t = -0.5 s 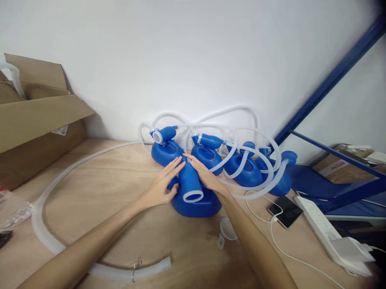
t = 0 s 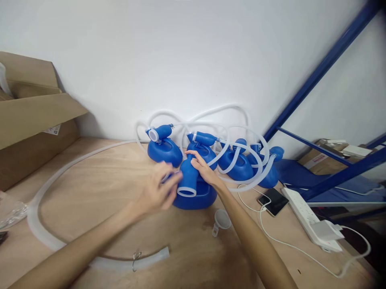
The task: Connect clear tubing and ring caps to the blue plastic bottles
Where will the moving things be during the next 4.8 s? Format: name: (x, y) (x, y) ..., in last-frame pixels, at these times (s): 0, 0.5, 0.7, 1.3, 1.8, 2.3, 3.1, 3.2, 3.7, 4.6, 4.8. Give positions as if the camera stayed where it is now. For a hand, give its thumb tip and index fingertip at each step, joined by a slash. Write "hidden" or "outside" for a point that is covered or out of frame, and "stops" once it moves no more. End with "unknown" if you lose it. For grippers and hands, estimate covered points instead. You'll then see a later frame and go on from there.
blue funnel attachment: (188, 177) (192, 180) (191, 186) (201, 169) (194, 169) (186, 171) (177, 167) (179, 170) (179, 179) (179, 180) (180, 182)
clear cap with strap: (223, 219) (220, 235) (219, 242) (185, 169) (178, 168) (164, 160) (161, 161) (163, 164) (163, 172) (166, 179) (168, 180)
right hand: (189, 158)/(183, 153) (194, 160)/(188, 161) (197, 167)/(193, 163) (217, 158)/(207, 157) (204, 156)/(192, 158) (192, 187)/(188, 157) (191, 165)/(190, 143) (189, 171)/(189, 144) (188, 173)/(180, 154) (185, 175)/(178, 168) (186, 179)/(178, 166)

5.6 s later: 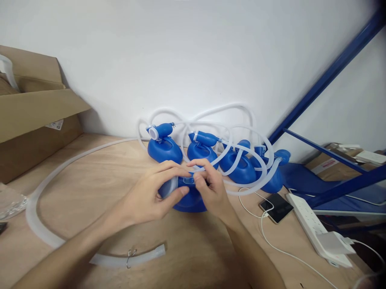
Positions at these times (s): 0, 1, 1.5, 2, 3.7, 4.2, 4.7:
blue plastic bottle: (191, 201) (186, 185) (190, 183) (185, 189) (184, 193) stops
blue funnel attachment: (186, 184) (157, 189) (181, 150) (182, 168) stops
clear cap with strap: (170, 188) (149, 161) (185, 132) (181, 152) stops
clear tubing with ring cap: (33, 199) (33, 199) (33, 199) (31, 204) hidden hidden (81, 216)
left hand: (185, 186)/(193, 178) (168, 159)/(160, 161) (141, 166)/(141, 164) (158, 258)/(166, 244) unknown
right hand: (191, 174)/(183, 167) (187, 198)/(190, 189) (197, 167)/(199, 165) (192, 172)/(192, 172) (224, 152)/(223, 145) (243, 164)/(239, 159) (264, 169)/(270, 163)

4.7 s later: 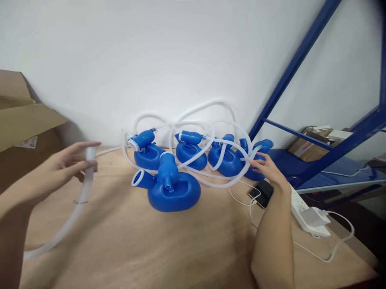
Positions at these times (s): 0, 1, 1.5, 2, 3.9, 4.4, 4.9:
clear tubing with ring cap: (60, 235) (35, 249) (30, 245) (26, 242) (6, 199) (17, 184) hidden
blue funnel attachment: (191, 137) (190, 137) (188, 148) (185, 159) stops
left hand: (98, 156)/(98, 142) (87, 164)/(97, 150) unknown
right hand: (247, 159)/(253, 153) (190, 129)/(192, 127) unknown

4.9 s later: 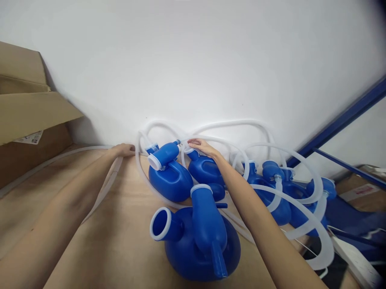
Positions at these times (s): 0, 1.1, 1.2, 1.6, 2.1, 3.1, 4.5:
right hand: (188, 145)/(187, 142) (187, 138)/(191, 132) (191, 135)/(199, 123) (273, 221)/(236, 142) outside/(186, 251) (218, 239)/(211, 194) (209, 236)/(205, 226)

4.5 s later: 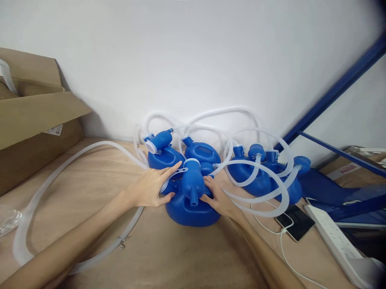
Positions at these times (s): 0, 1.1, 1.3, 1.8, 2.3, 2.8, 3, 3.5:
clear tubing with ring cap: (27, 217) (17, 225) (23, 223) (29, 217) (32, 214) stops
left hand: (171, 192)/(181, 162) (181, 188)/(182, 183) (182, 189)/(178, 188) (180, 189)/(178, 189) (183, 191)/(178, 190) (181, 188)/(178, 189) stops

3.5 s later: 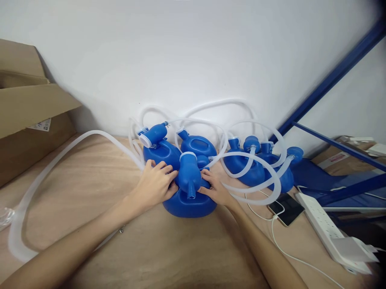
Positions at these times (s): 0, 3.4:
right hand: (194, 187)/(194, 185) (188, 191)/(188, 153)

